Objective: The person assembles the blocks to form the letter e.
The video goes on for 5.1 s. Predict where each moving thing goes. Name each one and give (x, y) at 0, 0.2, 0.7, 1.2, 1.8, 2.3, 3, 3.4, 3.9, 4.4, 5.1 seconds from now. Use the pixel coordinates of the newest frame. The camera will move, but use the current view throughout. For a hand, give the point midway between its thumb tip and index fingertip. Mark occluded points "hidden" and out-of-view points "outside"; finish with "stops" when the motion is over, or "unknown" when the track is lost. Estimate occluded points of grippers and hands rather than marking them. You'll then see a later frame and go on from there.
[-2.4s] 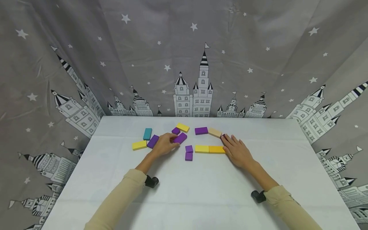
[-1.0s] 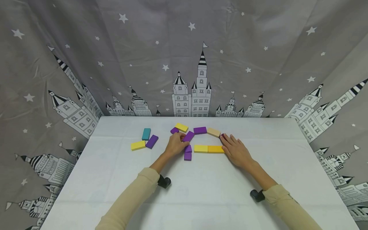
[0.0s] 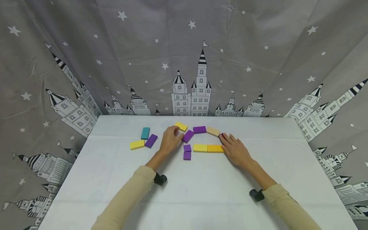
yellow rectangular block: (181, 127) (181, 127) (181, 126) (180, 125) (188, 133) (189, 137) (188, 146) (186, 148) stops
small purple square block: (187, 148) (187, 148) (187, 148) (187, 148) (187, 148) (187, 148) (187, 156) (186, 159) stops
small purple square block: (187, 155) (187, 155) (187, 155) (187, 155) (187, 155) (187, 155) (187, 164) (187, 167) stops
left hand: (175, 131) (172, 127) (174, 126) (173, 125) (180, 134) (181, 138) (180, 145) (178, 148) stops

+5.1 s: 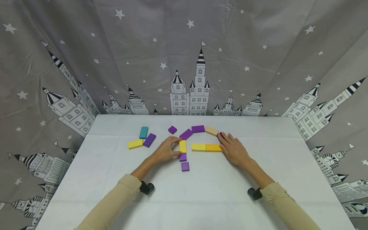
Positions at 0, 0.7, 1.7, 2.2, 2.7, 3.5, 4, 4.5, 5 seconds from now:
small purple square block: (183, 157) (182, 157) (182, 157) (181, 158) (185, 148) (188, 146) stops
left hand: (175, 145) (174, 147) (173, 157) (173, 158) (176, 148) (181, 145) stops

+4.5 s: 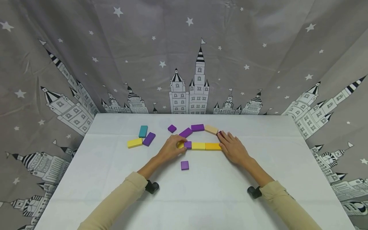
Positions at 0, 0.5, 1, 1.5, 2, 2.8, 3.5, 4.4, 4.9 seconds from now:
purple rectangular block: (149, 139) (149, 139) (149, 139) (149, 139) (149, 139) (159, 144) (177, 152) (186, 155) (186, 157)
left hand: (180, 144) (180, 146) (177, 143) (151, 137) (145, 139) (152, 144) (171, 153) (180, 156) (180, 158)

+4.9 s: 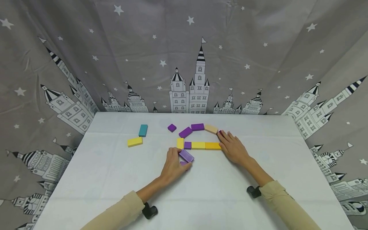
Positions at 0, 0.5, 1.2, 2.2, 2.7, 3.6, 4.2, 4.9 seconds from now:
yellow rectangular block: (135, 142) (135, 142) (135, 142) (135, 142) (135, 142) (135, 142) (134, 141) (146, 145)
left hand: (179, 157) (178, 160) (177, 160) (177, 160) (170, 154) (128, 142) (126, 141) (139, 145)

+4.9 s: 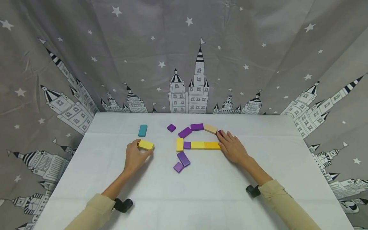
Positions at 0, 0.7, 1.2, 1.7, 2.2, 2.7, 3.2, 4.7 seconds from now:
yellow rectangular block: (146, 145) (174, 161) (189, 171) (191, 171) (193, 173) (193, 173) (192, 174) (196, 171)
left hand: (139, 145) (167, 162) (182, 172) (185, 172) (186, 174) (186, 174) (186, 174) (186, 168)

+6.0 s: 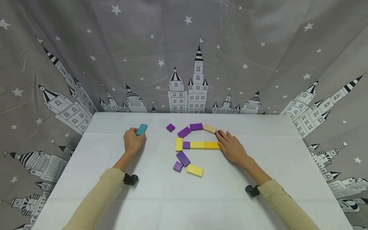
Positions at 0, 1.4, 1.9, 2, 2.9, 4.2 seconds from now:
teal rectangular block: (141, 130) (205, 163) (211, 172) stops
left hand: (133, 132) (195, 163) (201, 171) stops

